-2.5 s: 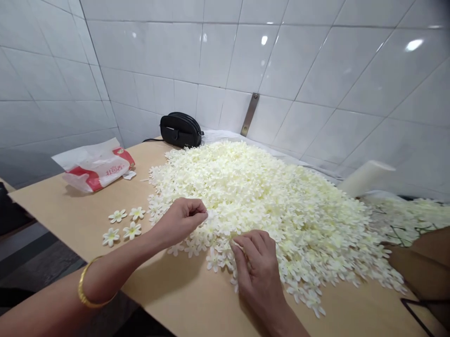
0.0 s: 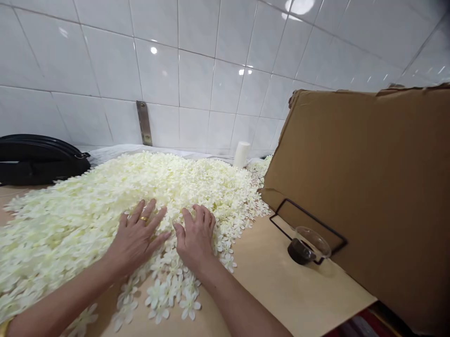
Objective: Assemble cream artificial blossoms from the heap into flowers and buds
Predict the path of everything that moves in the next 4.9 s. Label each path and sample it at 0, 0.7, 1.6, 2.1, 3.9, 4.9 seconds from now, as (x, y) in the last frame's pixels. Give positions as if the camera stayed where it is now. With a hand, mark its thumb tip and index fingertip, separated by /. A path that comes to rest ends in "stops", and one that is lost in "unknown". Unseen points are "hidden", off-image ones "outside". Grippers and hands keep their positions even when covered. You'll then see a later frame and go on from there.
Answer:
left hand: (167, 230)/(166, 210) (162, 262)/(159, 232) (79, 287)/(66, 258) (135, 330)/(143, 270) outside/(234, 320) unknown
right hand: (179, 224)/(184, 211) (184, 223)/(188, 211) (175, 234)/(180, 222) (180, 226)/(181, 218) (220, 200)/(213, 207) (246, 203)/(244, 206)

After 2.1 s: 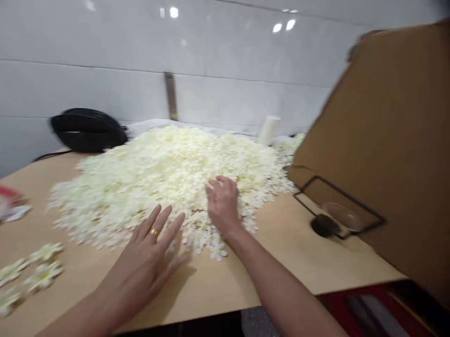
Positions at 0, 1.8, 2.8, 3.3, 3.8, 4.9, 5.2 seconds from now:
left hand: (180, 253)/(183, 216) (250, 277)/(255, 263) unknown
right hand: (209, 188)/(209, 183) (247, 168)/(239, 174) (271, 176)/(269, 179) (248, 183)/(246, 187) (266, 176)/(264, 182) (267, 181)/(266, 183) (267, 181)/(265, 183)

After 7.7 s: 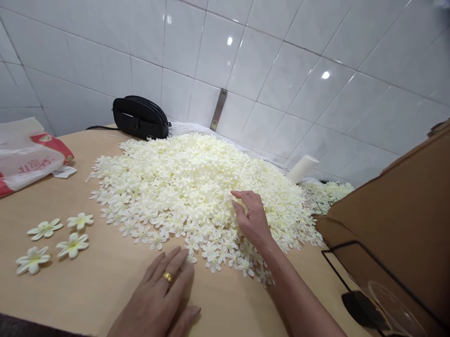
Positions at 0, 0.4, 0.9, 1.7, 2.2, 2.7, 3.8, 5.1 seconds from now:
left hand: (192, 308)/(196, 270) (192, 304)/(194, 271) (192, 306)/(193, 273) (191, 308)/(195, 278) (192, 306)/(194, 275) (191, 308)/(192, 275) (192, 313)/(195, 281) (181, 307)/(193, 295)
right hand: (239, 203)/(232, 196) (249, 203)/(242, 194) (239, 204)/(234, 204) (253, 209)/(247, 207) (242, 193)/(236, 192) (236, 197)/(233, 197) (261, 237)/(257, 235) (296, 309)/(288, 301)

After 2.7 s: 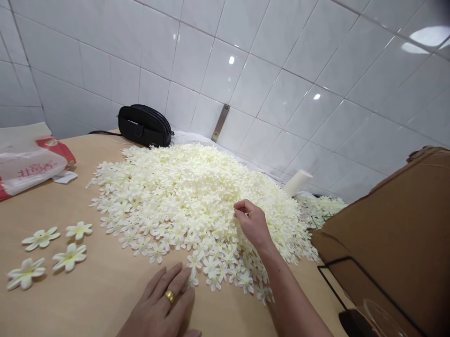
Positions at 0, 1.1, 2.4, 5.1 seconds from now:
left hand: (191, 330)/(193, 293) (193, 336)/(196, 299) (184, 330)/(196, 315) (175, 245)/(176, 244)
right hand: (237, 210)/(234, 211) (263, 253)/(259, 251) (298, 331)/(290, 322) (290, 335)/(284, 334)

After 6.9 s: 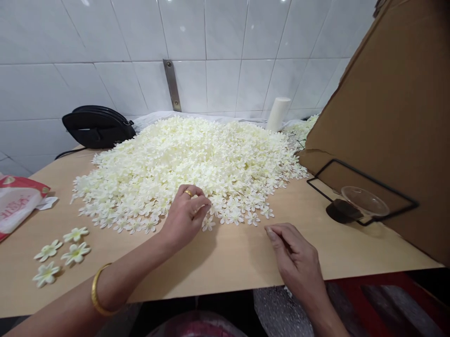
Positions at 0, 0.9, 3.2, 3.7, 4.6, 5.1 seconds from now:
cream artificial blossom: (46, 273) (46, 273) hidden (12, 291) (150, 212) (196, 185)
left hand: (206, 204)/(211, 208) (191, 242)/(200, 242) (41, 299)/(43, 286) (29, 286)/(29, 272) (197, 188)/(197, 183) (195, 184)/(200, 181)

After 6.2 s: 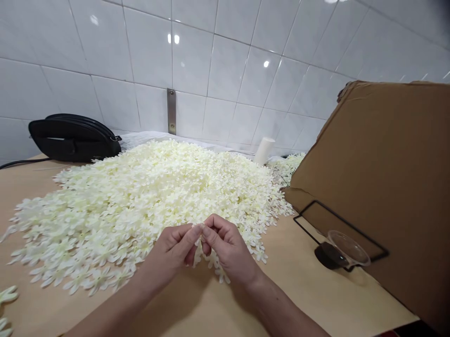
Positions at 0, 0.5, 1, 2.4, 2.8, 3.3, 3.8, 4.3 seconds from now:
cream artificial blossom: (198, 229) (199, 225) (199, 230) hidden (189, 319) (185, 318) (191, 316) (198, 315)
left hand: (204, 227)/(197, 259) (198, 224)/(196, 240) (201, 233)/(200, 236) (173, 247)/(178, 242) outside outside outside outside
right hand: (201, 227)/(205, 241) (199, 227)/(200, 230) (203, 232)/(201, 233) (203, 245)/(204, 262) (199, 303)/(192, 295) outside/(181, 329) outside/(177, 319) outside/(200, 326)

